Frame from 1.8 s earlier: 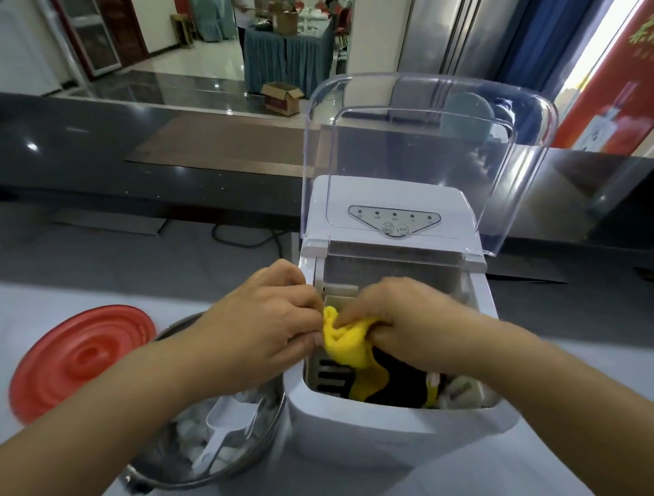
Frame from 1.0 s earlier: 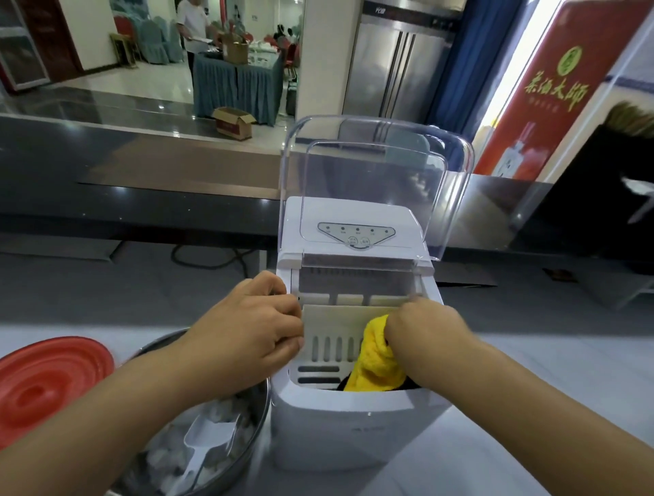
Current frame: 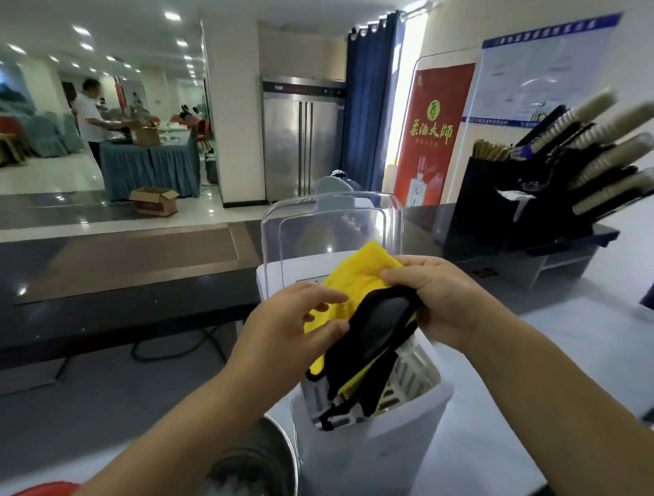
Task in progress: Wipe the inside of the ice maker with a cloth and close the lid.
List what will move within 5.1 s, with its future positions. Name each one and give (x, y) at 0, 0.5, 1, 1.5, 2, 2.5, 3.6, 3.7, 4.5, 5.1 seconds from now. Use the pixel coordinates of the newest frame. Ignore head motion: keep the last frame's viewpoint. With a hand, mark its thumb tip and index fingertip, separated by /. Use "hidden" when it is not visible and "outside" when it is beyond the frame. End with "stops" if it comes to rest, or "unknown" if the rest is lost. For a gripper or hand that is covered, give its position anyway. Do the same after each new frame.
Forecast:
yellow and dark grey cloth: (363, 322) (371, 310) (478, 298) (603, 350) (648, 380) outside (622, 398) (622, 393) (547, 332) (505, 440)
left hand: (348, 324)/(351, 298) (388, 290)/(373, 251) (413, 294)/(418, 289) (468, 304)/(480, 302) (582, 303)/(613, 305) (596, 350)/(627, 348) (532, 346)/(548, 326) (539, 345)/(557, 323) (503, 326)/(523, 322) (454, 422)/(462, 412)
right hand: (375, 277)/(362, 276) (384, 253)/(384, 247) (498, 229)/(516, 194) (616, 280)/(619, 286) (653, 295)/(639, 294) outside outside outside (579, 317)/(584, 311) (530, 395)/(526, 392)

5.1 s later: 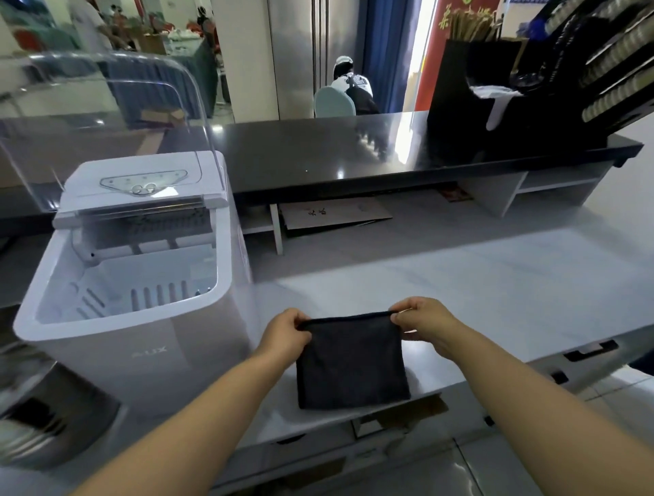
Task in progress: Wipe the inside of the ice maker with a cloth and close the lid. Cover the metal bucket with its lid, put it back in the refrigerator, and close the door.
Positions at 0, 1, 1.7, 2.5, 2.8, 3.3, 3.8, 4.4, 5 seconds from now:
yellow and dark grey cloth: (352, 360) (345, 351) (334, 359) stops
clear ice maker lid: (107, 128) (107, 128) (107, 128) (106, 132) (115, 189) (144, 260) (157, 253) stops
left hand: (302, 338)/(310, 330) (308, 334)/(295, 315) (72, 189)/(96, 189) outside outside outside outside outside outside
right hand: (394, 321)/(390, 317) (371, 322)/(377, 321) (265, 200)/(249, 195) (206, 120)/(189, 139) (221, 159)/(195, 185) (218, 229)/(199, 243) (117, 222)/(108, 225) outside outside

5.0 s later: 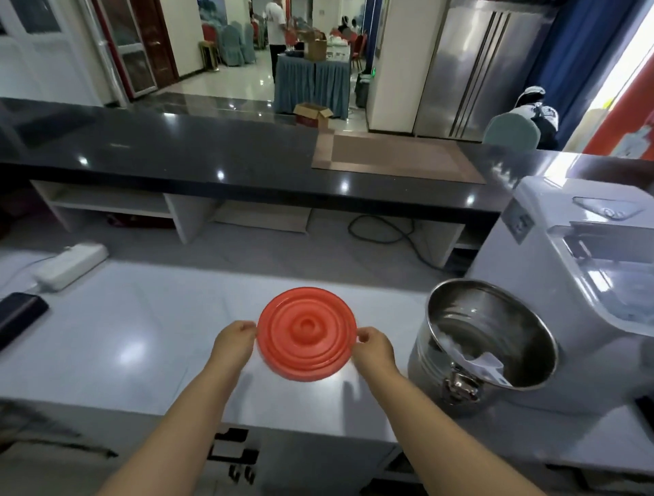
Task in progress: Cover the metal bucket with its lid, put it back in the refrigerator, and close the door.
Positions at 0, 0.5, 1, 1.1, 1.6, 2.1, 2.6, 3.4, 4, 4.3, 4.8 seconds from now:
round red lid: (307, 332) (305, 333) (319, 278) (325, 263) (396, 256) (476, 321) (460, 323) (453, 320) (451, 322) (453, 340) (517, 422)
metal ice bucket: (480, 348) (480, 348) (480, 348) (480, 348) (480, 348) (480, 348) (480, 348) (480, 348) (440, 385) (430, 404) (467, 492)
left hand: (255, 331)/(258, 332) (252, 324)/(254, 319) (260, 270)/(270, 265) (263, 253)/(277, 252) (319, 213)/(348, 224) (432, 280)/(436, 267) (419, 281)/(421, 266) (412, 291)/(413, 278) (415, 298)/(418, 302) (414, 312)/(417, 316) (467, 375)/(468, 381)
right hand: (354, 347)/(349, 337) (348, 352)/(338, 354) (367, 313)/(356, 293) (377, 300)/(367, 285) (486, 258)/(464, 265) (561, 350)/(566, 336) (544, 353)/(550, 341) (534, 339)/(536, 327) (516, 339)/(508, 338) (520, 365)/(513, 366) (611, 492)/outside

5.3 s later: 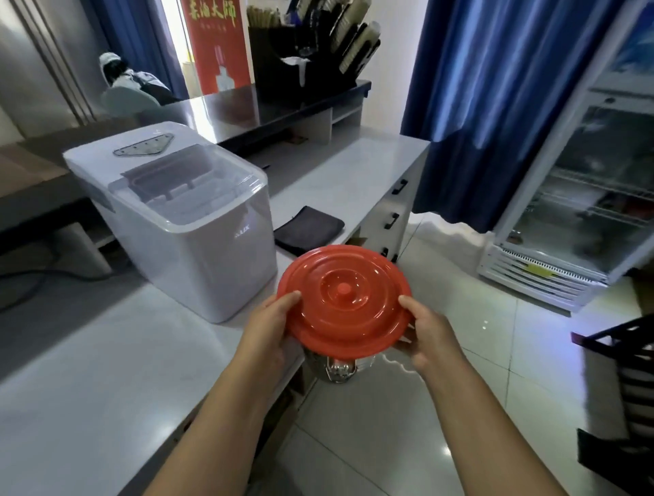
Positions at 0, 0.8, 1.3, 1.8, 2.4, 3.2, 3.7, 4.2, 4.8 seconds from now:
round red lid: (344, 300) (418, 243) (429, 200) (424, 178) (405, 163) (396, 154) (396, 154) (382, 147) (382, 147)
metal ice bucket: (342, 365) (456, 240) (443, 183) (449, 159) (432, 145) (407, 141) (404, 146) (410, 144) (410, 144)
left hand: (301, 295)/(307, 291) (420, 203)/(421, 205) (423, 149)/(423, 149) (431, 131)/(431, 134) (416, 115)/(418, 115) (397, 103)/(398, 104) (396, 99)/(391, 101) (439, 82)/(441, 78) (550, 92)/(550, 90)
right hand: (395, 298)/(391, 302) (488, 209)/(485, 210) (477, 157)/(475, 156) (474, 133)/(476, 129) (452, 120)/(454, 116) (429, 110)/(428, 108) (429, 107)/(428, 109) (460, 106)/(458, 109) (557, 114)/(557, 112)

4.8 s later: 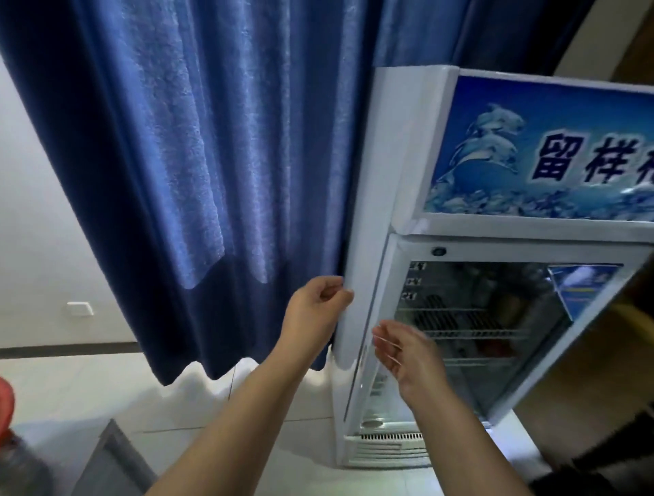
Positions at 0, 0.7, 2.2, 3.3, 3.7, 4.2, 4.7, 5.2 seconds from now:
glass refrigerator door: (485, 337) (502, 324) (533, 428) outside (641, 410) stops
left hand: (348, 291)/(346, 281) (416, 246)/(409, 243) (609, 424)/(587, 374) outside outside outside outside outside
right hand: (382, 328)/(379, 324) (442, 315)/(437, 311) (622, 472)/(623, 457) outside outside outside (432, 483)/(429, 475) (112, 450)/(96, 427)

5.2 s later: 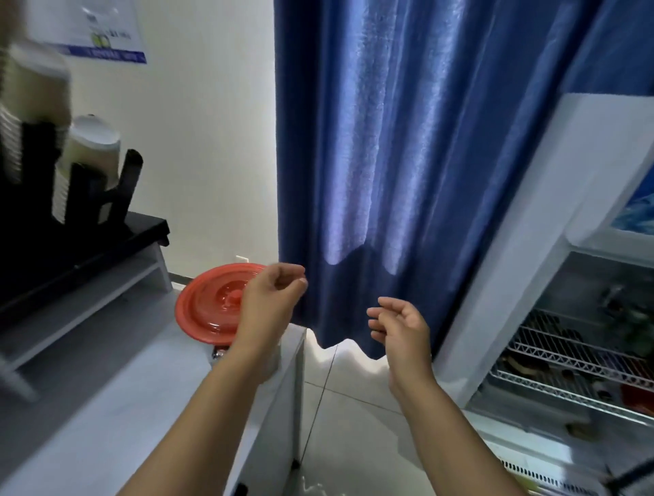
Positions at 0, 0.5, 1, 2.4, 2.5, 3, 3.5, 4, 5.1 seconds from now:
round red lid: (227, 302) (227, 302) (234, 302) (562, 346) (592, 355) (644, 344) (634, 311) (613, 306) (636, 297)
metal ice bucket: (245, 358) (245, 358) (239, 361) (530, 402) (557, 410) (607, 390) (605, 348) (592, 341) (625, 328)
left hand: (300, 282)/(307, 271) (198, 277)/(167, 263) (205, 294)/(198, 294) (528, 326)/(517, 317) (555, 333)/(544, 326) (611, 322)/(589, 314) (607, 294)/(588, 290) (584, 293)/(573, 289) (610, 321)/(594, 313)
right hand: (383, 318)/(379, 301) (292, 289)/(302, 276) (266, 288)/(267, 292) (593, 350)/(586, 349) (626, 359)/(620, 358) outside outside (641, 308)/(641, 314) outside

